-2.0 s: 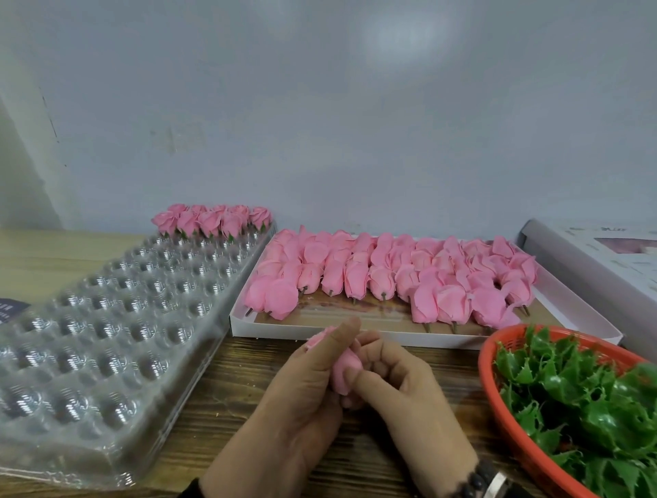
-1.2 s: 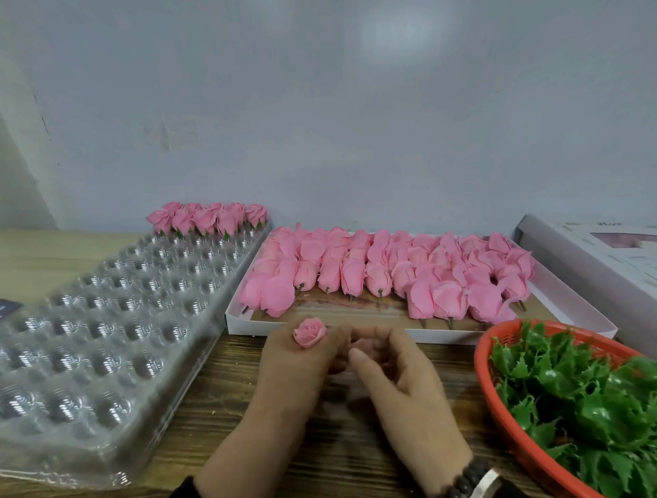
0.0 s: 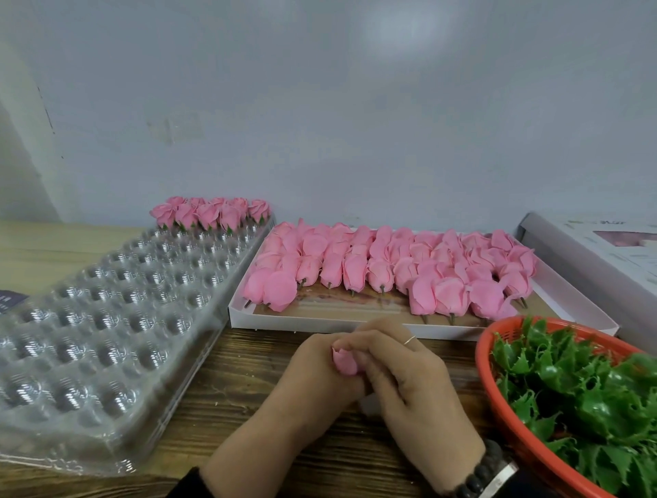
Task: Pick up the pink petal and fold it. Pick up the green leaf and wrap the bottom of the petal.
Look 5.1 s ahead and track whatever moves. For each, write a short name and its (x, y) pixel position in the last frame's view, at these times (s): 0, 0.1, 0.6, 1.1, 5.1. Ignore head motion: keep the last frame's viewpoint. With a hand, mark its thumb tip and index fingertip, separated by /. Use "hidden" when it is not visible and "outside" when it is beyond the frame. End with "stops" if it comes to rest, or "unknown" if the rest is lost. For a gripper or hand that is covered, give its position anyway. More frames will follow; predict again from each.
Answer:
pink rose bud: (345, 359) (345, 345) (324, 334) (326, 333) hidden
left hand: (368, 372)/(379, 374) (379, 359)/(385, 364) (367, 320)/(378, 312) (367, 318)/(384, 332) unknown
right hand: (349, 343)/(327, 344) (363, 330)/(336, 314) (327, 372)/(342, 343) (332, 357)/(329, 357) unknown

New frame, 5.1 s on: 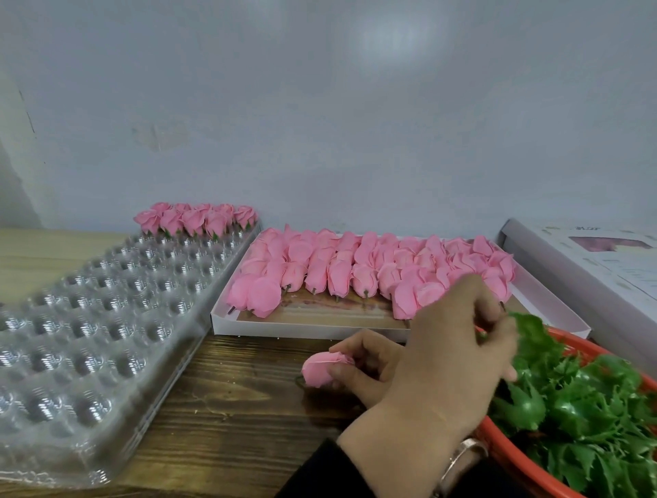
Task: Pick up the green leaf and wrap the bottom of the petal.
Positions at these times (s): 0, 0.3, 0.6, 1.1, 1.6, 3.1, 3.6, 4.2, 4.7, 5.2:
pink rose bud: hidden (348, 360) (349, 337) (336, 342) (345, 338) (274, 337) (277, 335) (285, 336) (314, 362) (313, 363)
green leaf calyx: hidden (341, 308) (279, 325) (311, 335) (317, 339) (304, 358) (306, 357) hidden hidden hidden

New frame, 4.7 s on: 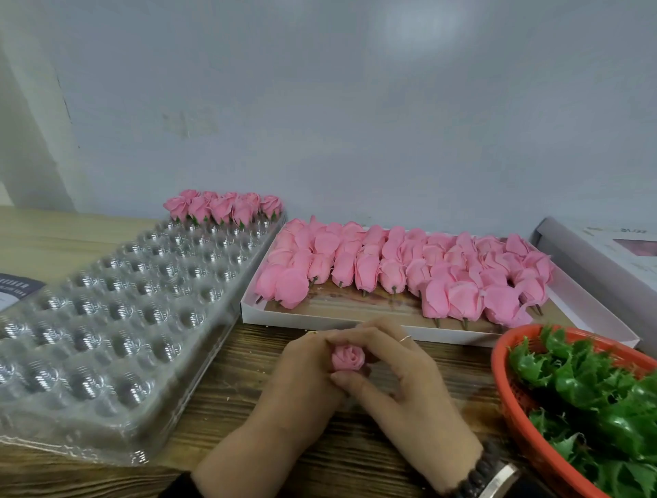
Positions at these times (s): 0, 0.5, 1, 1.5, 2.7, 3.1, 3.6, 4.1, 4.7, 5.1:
pink rose bud: (348, 358) (348, 360) (347, 359) (379, 366) (372, 363) (358, 356) (378, 369) (317, 332) (320, 331) (313, 327)
left hand: (365, 372)/(382, 360) (375, 384)/(364, 351) (381, 381)/(390, 387) (387, 361)/(422, 378) (391, 374)/(408, 383) (394, 359)/(395, 374) (392, 372)/(413, 367) (372, 335)/(366, 337) (376, 334)/(381, 316) (372, 335)/(372, 329)
right hand: (327, 377)/(317, 335) (338, 364)/(335, 350) (346, 346)/(332, 320) (338, 345)/(318, 345) (331, 364)/(323, 338) (327, 379)/(334, 306) (341, 350)/(318, 342) (344, 350)/(351, 318) (326, 366)/(335, 344) (335, 356)/(344, 327)

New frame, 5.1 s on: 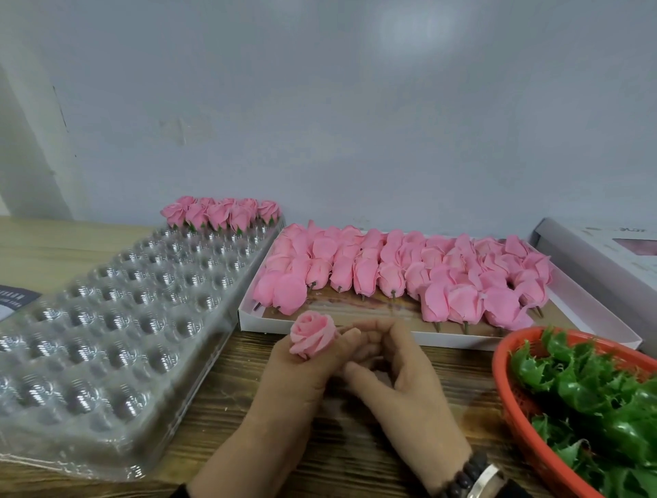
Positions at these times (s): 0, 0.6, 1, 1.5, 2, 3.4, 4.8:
pink rose bud: (312, 335) (338, 350) (356, 360) (338, 351) (346, 362) (370, 353) (358, 375)
left hand: (372, 342)/(372, 336) (389, 377)/(412, 376) (383, 363)/(395, 366) (359, 360)/(373, 353) (355, 371)/(366, 358) (370, 374)/(372, 358) (366, 364)/(372, 345)
right hand: (335, 364)/(343, 334) (360, 344)/(325, 343) (380, 339)/(354, 306) (336, 357)/(331, 313) (327, 372)/(322, 355) (355, 357)/(358, 345) (349, 360)/(352, 330)

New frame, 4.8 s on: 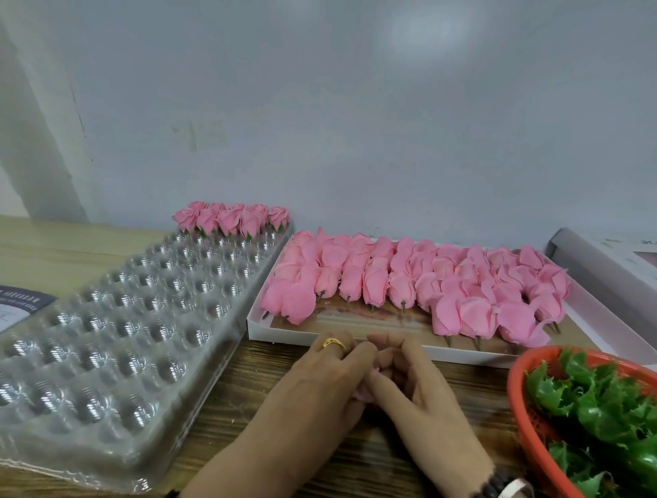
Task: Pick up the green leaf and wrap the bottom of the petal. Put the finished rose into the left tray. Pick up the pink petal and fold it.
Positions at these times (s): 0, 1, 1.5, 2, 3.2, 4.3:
pink rose bud: (365, 388) hidden hidden hidden (273, 223) (273, 223)
pink rose bud: (298, 302) (298, 302) (298, 302) (298, 302) (298, 302) (309, 289)

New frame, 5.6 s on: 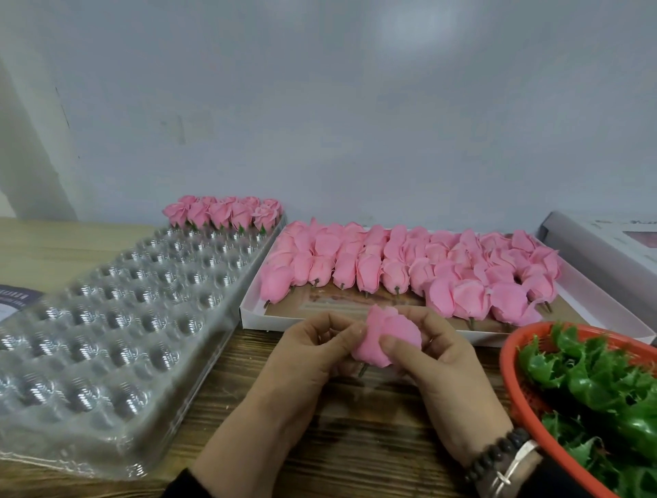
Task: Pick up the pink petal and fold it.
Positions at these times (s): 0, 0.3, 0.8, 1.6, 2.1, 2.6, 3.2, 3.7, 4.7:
pink rose bud: (386, 337) (383, 343) (374, 350) (370, 347) (372, 352) (372, 356) (386, 342) (370, 343) (368, 352)
left hand: (369, 330)/(372, 335) (374, 324)/(374, 325) (359, 311)/(391, 318) (367, 316)/(396, 325) (365, 294)/(408, 346) (373, 323)/(376, 336) (392, 325)/(390, 334) (365, 331)/(362, 333) (394, 392)/(375, 339)
right hand: (375, 344)/(379, 317) (366, 354)/(369, 329) (347, 357)/(370, 333) (372, 345)/(376, 330) (371, 339)/(362, 326) (371, 341)/(367, 340) (388, 328)/(386, 330) (351, 377)/(354, 321) (366, 350)/(371, 351)

